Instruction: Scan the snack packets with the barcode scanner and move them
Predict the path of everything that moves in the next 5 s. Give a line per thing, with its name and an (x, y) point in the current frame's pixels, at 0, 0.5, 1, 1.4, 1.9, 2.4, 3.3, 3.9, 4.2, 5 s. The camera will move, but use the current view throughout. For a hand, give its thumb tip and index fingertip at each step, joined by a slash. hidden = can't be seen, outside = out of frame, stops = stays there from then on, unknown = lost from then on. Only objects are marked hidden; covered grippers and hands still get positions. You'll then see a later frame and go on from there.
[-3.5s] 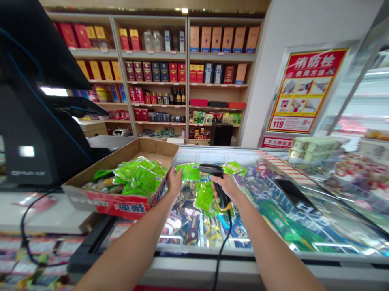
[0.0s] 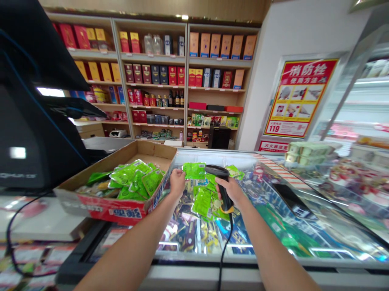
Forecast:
black barcode scanner: (222, 185) (207, 182) (177, 187) (221, 180) (227, 181) (223, 183) (221, 186) (220, 185) (205, 182) (216, 183)
green snack packet: (194, 171) (178, 154) (143, 172) hidden hidden hidden hidden hidden hidden hidden
green snack packet: hidden hidden hidden hidden (213, 179) (197, 180) (191, 172) (193, 170) (170, 157) (143, 171)
left hand: (186, 172)/(183, 172) (168, 157)/(168, 154) (132, 161)/(122, 142) (199, 175)/(201, 173) (218, 183)/(212, 177) (195, 174)/(188, 172) (182, 172)/(181, 169) (185, 170)/(184, 167) (160, 157)/(159, 150) (197, 176)/(198, 173)
right hand: (214, 178)/(217, 185) (198, 175)/(200, 180) (167, 181)/(172, 187) (214, 171)/(216, 177) (219, 172)/(222, 180) (216, 175)/(219, 183) (212, 179)/(215, 184) (212, 178)/(214, 183) (196, 173)/(199, 179) (209, 175)/(210, 180)

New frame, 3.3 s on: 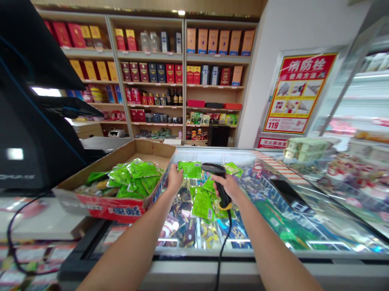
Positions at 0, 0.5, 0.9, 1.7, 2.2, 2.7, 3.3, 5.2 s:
black barcode scanner: (219, 183) (219, 182) (203, 179) (215, 180) (223, 180) (220, 183) (219, 186) (224, 176)
green snack packet: (190, 170) (192, 168) (169, 155) (142, 169) (142, 169) (142, 169) (142, 169) hidden
green snack packet: hidden hidden hidden hidden (210, 184) (190, 173) (192, 173) (146, 174)
left hand: (181, 170)/(180, 167) (184, 168)/(183, 165) (159, 156)/(157, 148) (196, 173)/(197, 171) (209, 188)/(202, 184) (179, 166)/(179, 168) (180, 165)/(180, 168) (210, 195)/(213, 185)
right hand: (211, 176)/(214, 181) (210, 175)/(212, 180) (194, 171)/(198, 176) (207, 172)/(209, 177) (216, 171)/(217, 176) (212, 176)/(215, 182) (209, 178)/(214, 185) (218, 167)/(219, 172)

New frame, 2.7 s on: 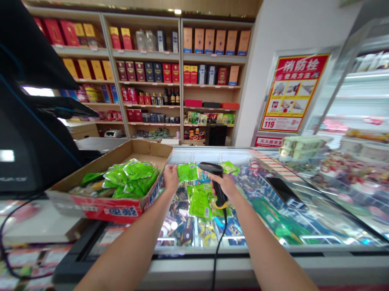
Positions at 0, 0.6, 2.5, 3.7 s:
black barcode scanner: (216, 182) (216, 185) (220, 175) (224, 177)
green snack packet: (187, 172) (189, 173) (143, 174) (143, 174)
green snack packet: hidden hidden (213, 204) (204, 186)
left hand: (176, 165)/(176, 167) (177, 165)/(177, 168) (207, 193)/(210, 184) (194, 175)/(197, 171)
right hand: (208, 175)/(211, 180) (206, 177)/(210, 184) (214, 166)/(216, 171) (216, 168)/(219, 175)

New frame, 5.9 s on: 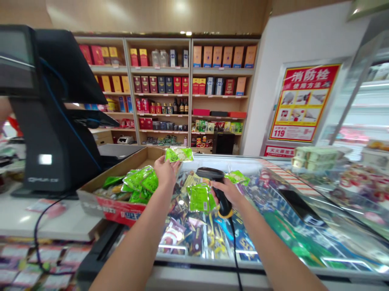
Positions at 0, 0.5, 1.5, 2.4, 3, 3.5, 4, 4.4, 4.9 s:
black barcode scanner: (218, 188) (204, 188) (223, 189) (223, 190) (207, 186) (199, 189) (221, 188) (226, 187) (224, 189)
green snack packet: (179, 154) (155, 181) (155, 181) (155, 181) hidden hidden hidden hidden hidden
green snack packet: (199, 198) (199, 198) (197, 178) (195, 175) (172, 161) (154, 175) (146, 171) stops
green snack packet: hidden hidden (197, 193) (197, 193) (197, 193) (197, 193) (197, 193) (197, 193) (199, 186)
right hand: (209, 182)/(211, 187) (195, 182)/(198, 188) (216, 180)/(218, 186) (214, 182)/(217, 188) (199, 178)/(201, 183) (191, 182)/(193, 187) (215, 179)/(215, 183) (220, 178)/(221, 183) (216, 181)/(218, 186)

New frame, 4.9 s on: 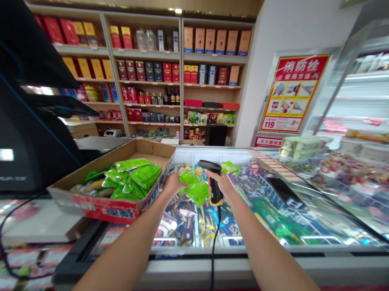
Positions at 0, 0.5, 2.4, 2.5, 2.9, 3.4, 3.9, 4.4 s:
green snack packet: (189, 178) (184, 171) (128, 170) stops
green snack packet: (199, 192) (199, 192) (199, 192) (199, 192) (193, 183) (185, 171) stops
left hand: (186, 181)/(181, 178) (183, 169)/(178, 168) (188, 177)/(186, 175) (197, 188)/(190, 184) (191, 186)/(186, 178) (182, 173)/(180, 171) (181, 172)/(179, 170) (185, 172)/(181, 171)

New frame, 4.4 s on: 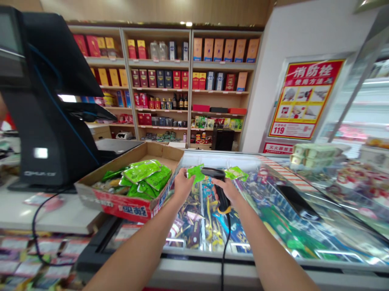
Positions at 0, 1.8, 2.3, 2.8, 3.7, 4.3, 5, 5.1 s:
black barcode scanner: (219, 188) (232, 176) (229, 177) (226, 181) (223, 187) (219, 183) (197, 182) (210, 179)
green snack packet: (196, 173) (150, 183) stops
green snack packet: (237, 173) hidden (213, 190) (199, 181) (193, 176) (195, 171) (136, 171) (136, 171)
right hand: (211, 179)/(213, 183) (228, 169)/(226, 173) (224, 170)/(223, 175) (221, 173)/(221, 178) (215, 181)/(217, 185) (212, 175)/(211, 179) (190, 176)/(191, 181) (204, 172)/(205, 177)

